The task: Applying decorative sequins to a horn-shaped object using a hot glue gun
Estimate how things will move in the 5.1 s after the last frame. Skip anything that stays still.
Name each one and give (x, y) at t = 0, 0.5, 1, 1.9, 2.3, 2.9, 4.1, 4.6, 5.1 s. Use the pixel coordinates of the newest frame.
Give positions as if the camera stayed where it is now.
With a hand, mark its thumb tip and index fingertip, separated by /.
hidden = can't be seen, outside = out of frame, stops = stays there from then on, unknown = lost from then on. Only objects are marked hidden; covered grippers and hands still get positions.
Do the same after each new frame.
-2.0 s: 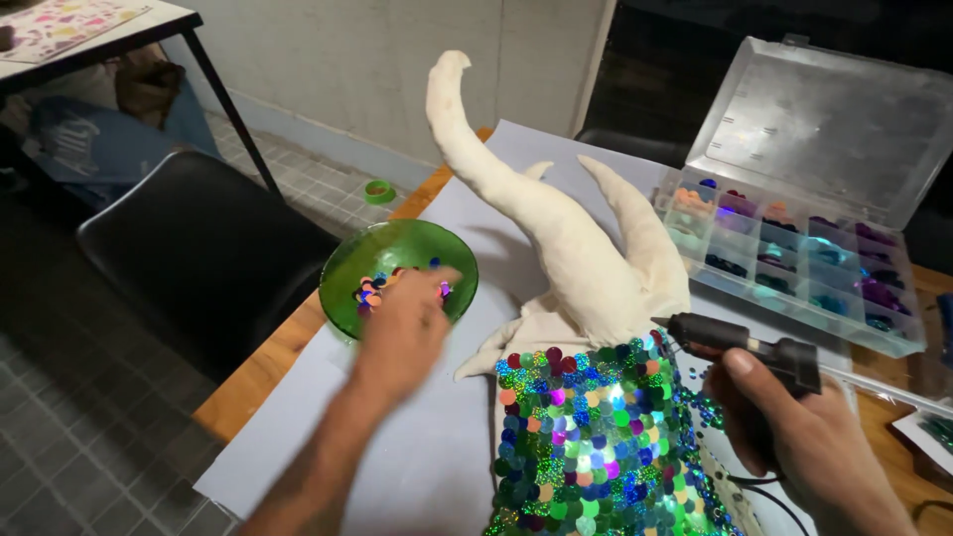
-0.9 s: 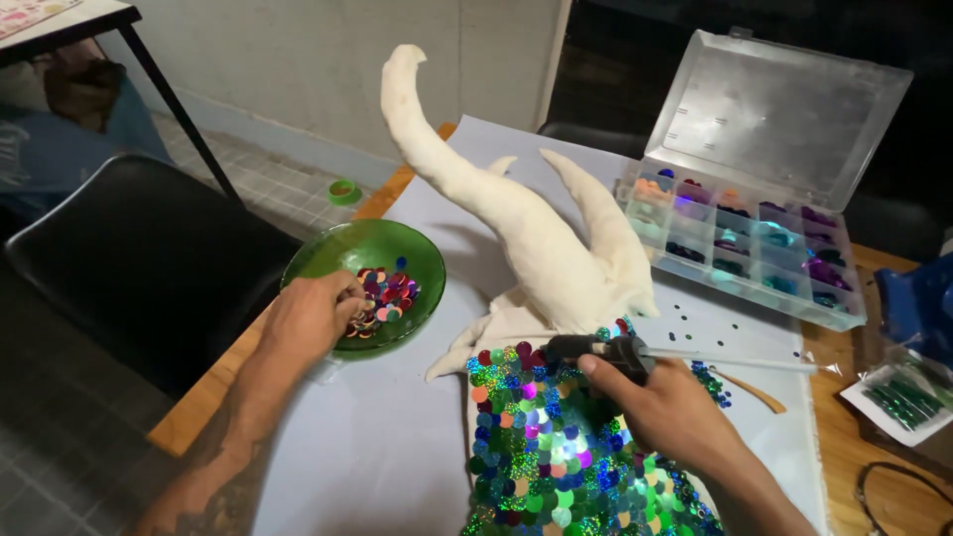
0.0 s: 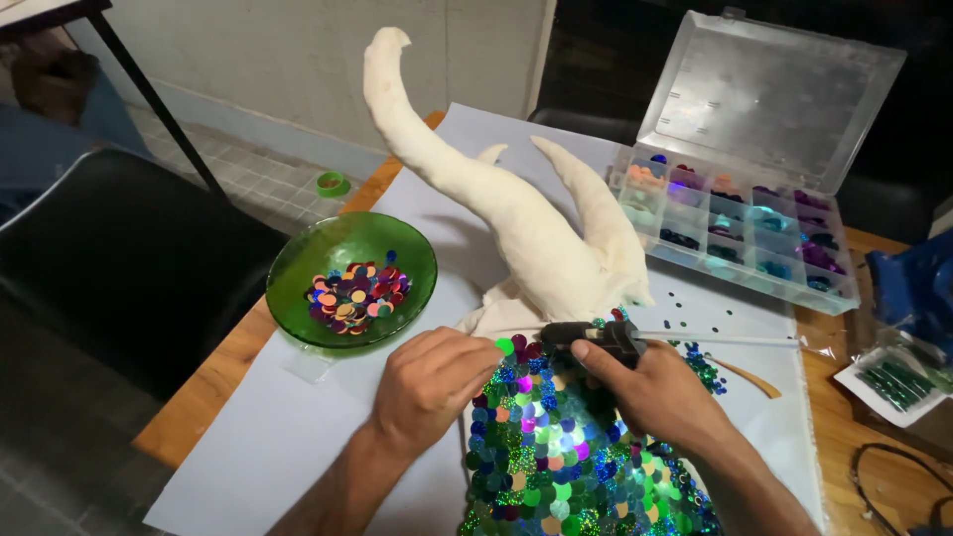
black hot glue gun: (596, 339) (630, 333) (648, 331) (706, 320) (761, 317) (822, 304) (786, 310) (778, 306) (767, 309)
bright green sequin: (505, 347) (511, 341) (516, 337) (525, 337) stops
left hand: (491, 354)/(498, 357) (523, 380)/(524, 378) (513, 334)/(513, 335) (500, 335)/(522, 330) (490, 362)/(528, 346) (443, 340)/(477, 306) (334, 275)/(350, 269) (349, 267)/(354, 270) (360, 276)/(355, 265)
right hand: (576, 345)/(620, 407) (610, 338)/(614, 396) (624, 337)/(627, 388) (680, 327)/(667, 375) (755, 328)/(705, 310) (823, 326)/(767, 301) (776, 323)/(725, 319) (766, 325)/(720, 304) (755, 323)/(709, 303)

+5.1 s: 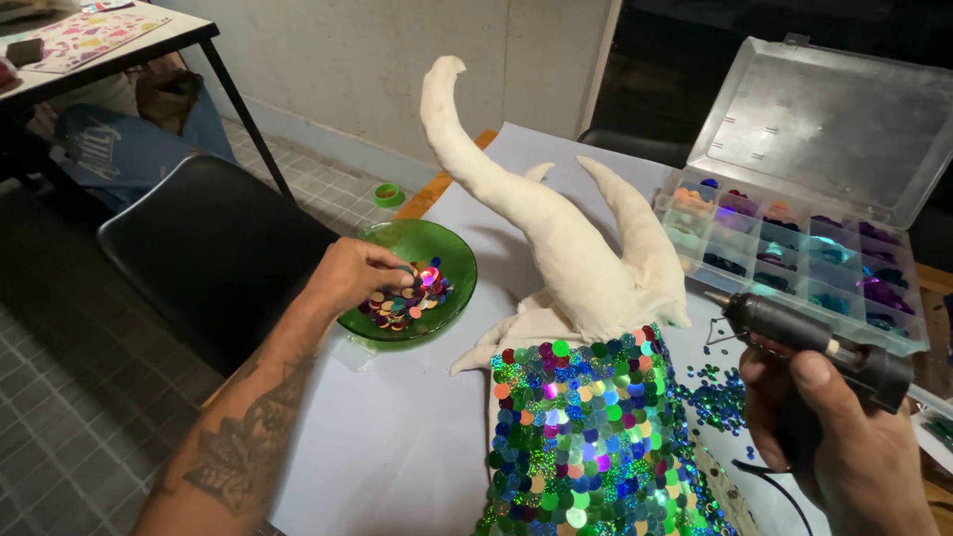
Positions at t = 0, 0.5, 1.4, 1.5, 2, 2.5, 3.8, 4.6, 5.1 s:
black hot glue gun: (816, 342) (714, 365) (638, 364) (637, 364) (644, 362) (646, 364) (669, 353) (732, 325) (744, 320)
dark teal sequin: (412, 274) (414, 274) (560, 337) (558, 336) (535, 352) hidden hidden hidden hidden
left hand: (413, 281)/(409, 271) (408, 277)/(409, 271) (555, 337)/(558, 338) (551, 337)/(553, 339) (562, 342)/(565, 344) (578, 346)/(574, 353) (577, 343)/(565, 343) (574, 357)/(565, 348) (596, 341)/(570, 339)
right hand: (801, 354)/(755, 332) (695, 369)/(722, 449) (617, 368)/(673, 435) (617, 367)/(679, 432) (623, 364)/(668, 444) (624, 363)/(664, 439) (648, 355)/(672, 417) (700, 326)/(690, 362) (706, 331)/(696, 331)

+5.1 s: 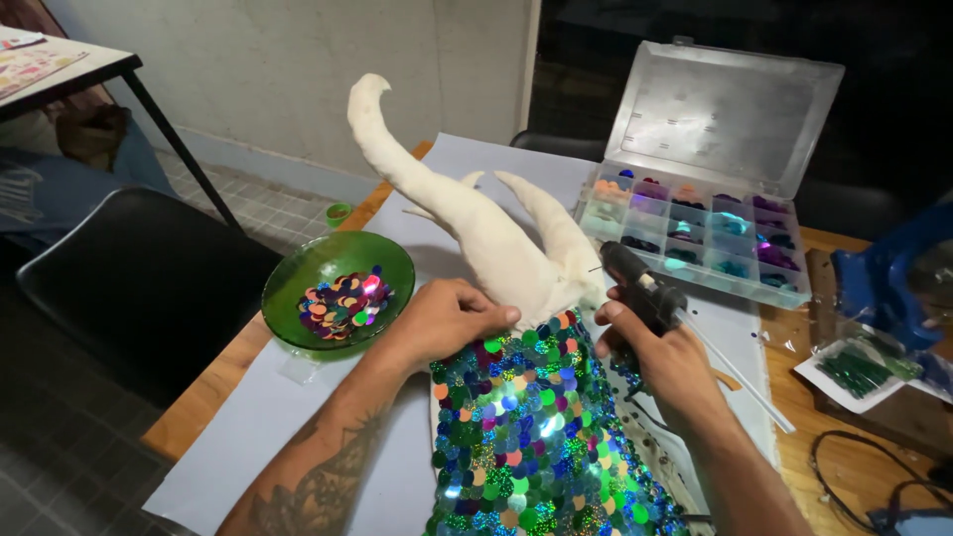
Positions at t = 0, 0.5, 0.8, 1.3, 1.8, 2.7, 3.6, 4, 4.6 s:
black hot glue gun: (643, 289) (631, 295) (633, 296) (660, 288) (685, 276) (687, 283) (691, 287) (672, 291) (663, 303)
left hand: (518, 324)/(499, 326) (516, 303)/(487, 317) (515, 302)/(484, 298) (528, 261)/(481, 213) (482, 261)/(446, 254) (507, 337)/(504, 330) (313, 312)/(322, 319) (323, 307)/(320, 304) (344, 301)/(346, 288)
right hand: (611, 303)/(607, 305) (599, 309)/(596, 310) (602, 310)/(599, 311) (629, 303)/(624, 306) (655, 293)/(643, 293) (660, 302)/(647, 301) (652, 300)/(638, 307) (638, 307)/(615, 321) (631, 317)/(609, 343)

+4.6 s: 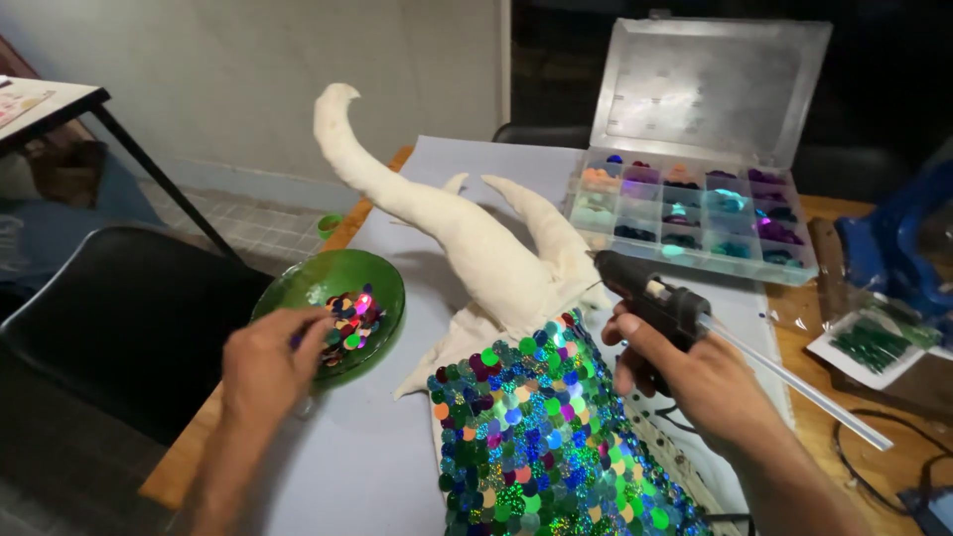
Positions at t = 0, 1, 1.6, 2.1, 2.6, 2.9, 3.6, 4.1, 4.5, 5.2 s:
black hot glue gun: (655, 299) (587, 350) (588, 350) (587, 349) (580, 349) (580, 347) stops
orange sequin: hidden hidden (318, 304) (297, 313) (411, 326) (498, 335) (430, 334) (431, 344) (461, 361) (505, 344)
left hand: (327, 325)/(327, 311) (388, 310)/(394, 309) (317, 312)/(312, 302) (293, 319)/(293, 296) (449, 334)/(446, 318) (495, 335)/(495, 336) (419, 332)/(424, 334) (418, 347)/(418, 349) (463, 361)/(469, 351) (490, 342)/(468, 329)
right hand: (623, 317)/(603, 345) (579, 355)/(586, 421) (581, 357)/(600, 411) (578, 357)/(600, 424) (575, 358)/(611, 417) (574, 357)/(595, 419) (569, 356)/(594, 419) (571, 353)/(589, 416) (571, 353)/(588, 414) (563, 357)/(596, 426)

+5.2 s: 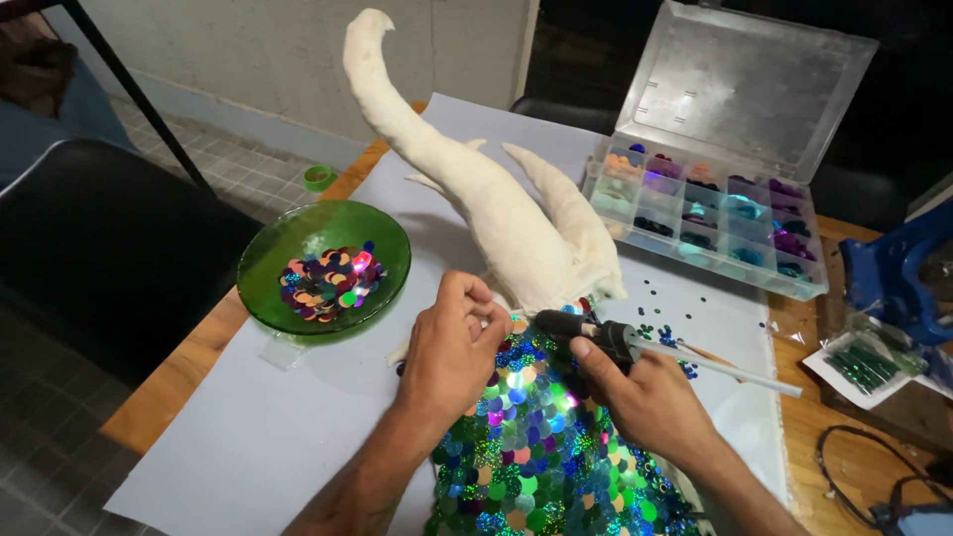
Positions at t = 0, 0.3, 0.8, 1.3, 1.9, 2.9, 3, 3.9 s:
black hot glue gun: (590, 333) (600, 330) (621, 322) (674, 297) (693, 288) (668, 287) (646, 298) (633, 311)
white horned headpiece with sequins: (527, 298) (527, 298) (532, 299) (536, 298) (534, 294) (559, 304) (559, 305) (537, 302)
left hand: (505, 319)/(484, 302) (508, 318)/(484, 305) (513, 321)/(486, 309) (528, 325)/(498, 303) (524, 320)/(492, 287) (565, 271)/(510, 205) (566, 267)/(511, 203) (530, 259)/(481, 209)
right hand: (579, 343)/(603, 416) (592, 337)/(600, 400) (606, 328)/(614, 387) (667, 301)/(642, 358) (688, 296)/(659, 353) (642, 309)/(625, 291) (618, 315)/(609, 297) (604, 327)/(601, 309)

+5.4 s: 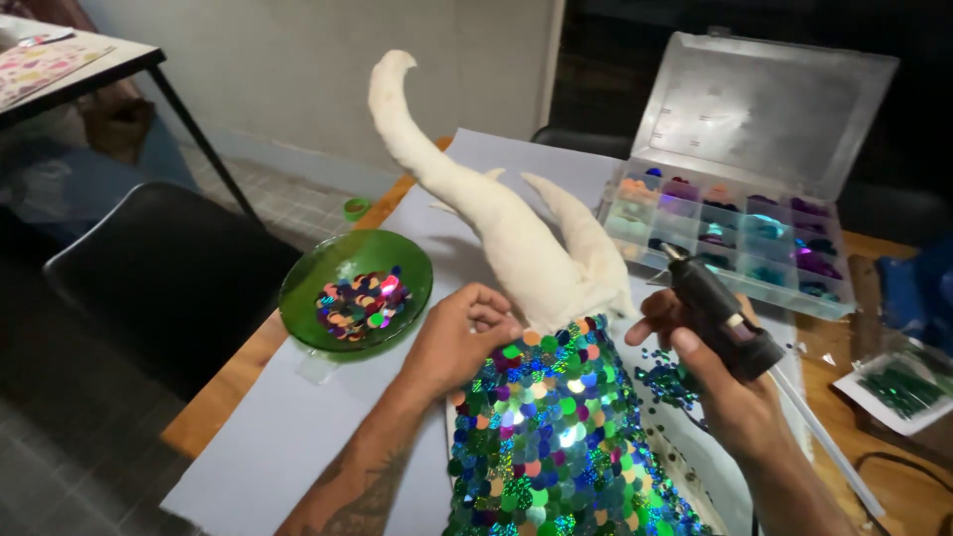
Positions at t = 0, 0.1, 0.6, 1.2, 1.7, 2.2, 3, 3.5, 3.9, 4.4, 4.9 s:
black hot glue gun: (722, 316) (704, 319) (664, 322) (668, 317) (718, 313) (603, 339) (808, 350) (825, 330) (841, 313) (629, 342) (609, 347)
dark green sequin: hidden hidden hidden hidden hidden hidden hidden hidden (363, 295) (517, 337) hidden
left hand: (521, 329)/(509, 316) (519, 334)/(520, 336) (541, 339)/(536, 337) (543, 345)/(535, 343) (538, 340)/(532, 337) (538, 335)/(536, 334) (428, 302)/(432, 296) (374, 326)/(378, 314) (362, 301)/(354, 318) (523, 350)/(522, 331) (521, 343)/(535, 328)
right hand: (677, 335)/(674, 280) (662, 340)/(664, 294) (630, 340)/(626, 313) (633, 334)/(627, 313) (673, 331)/(677, 285) (572, 348)/(573, 360) (699, 376)/(710, 339) (820, 336)/(815, 314) (761, 341)/(760, 310) (617, 348)/(649, 439) (594, 353)/(620, 417)

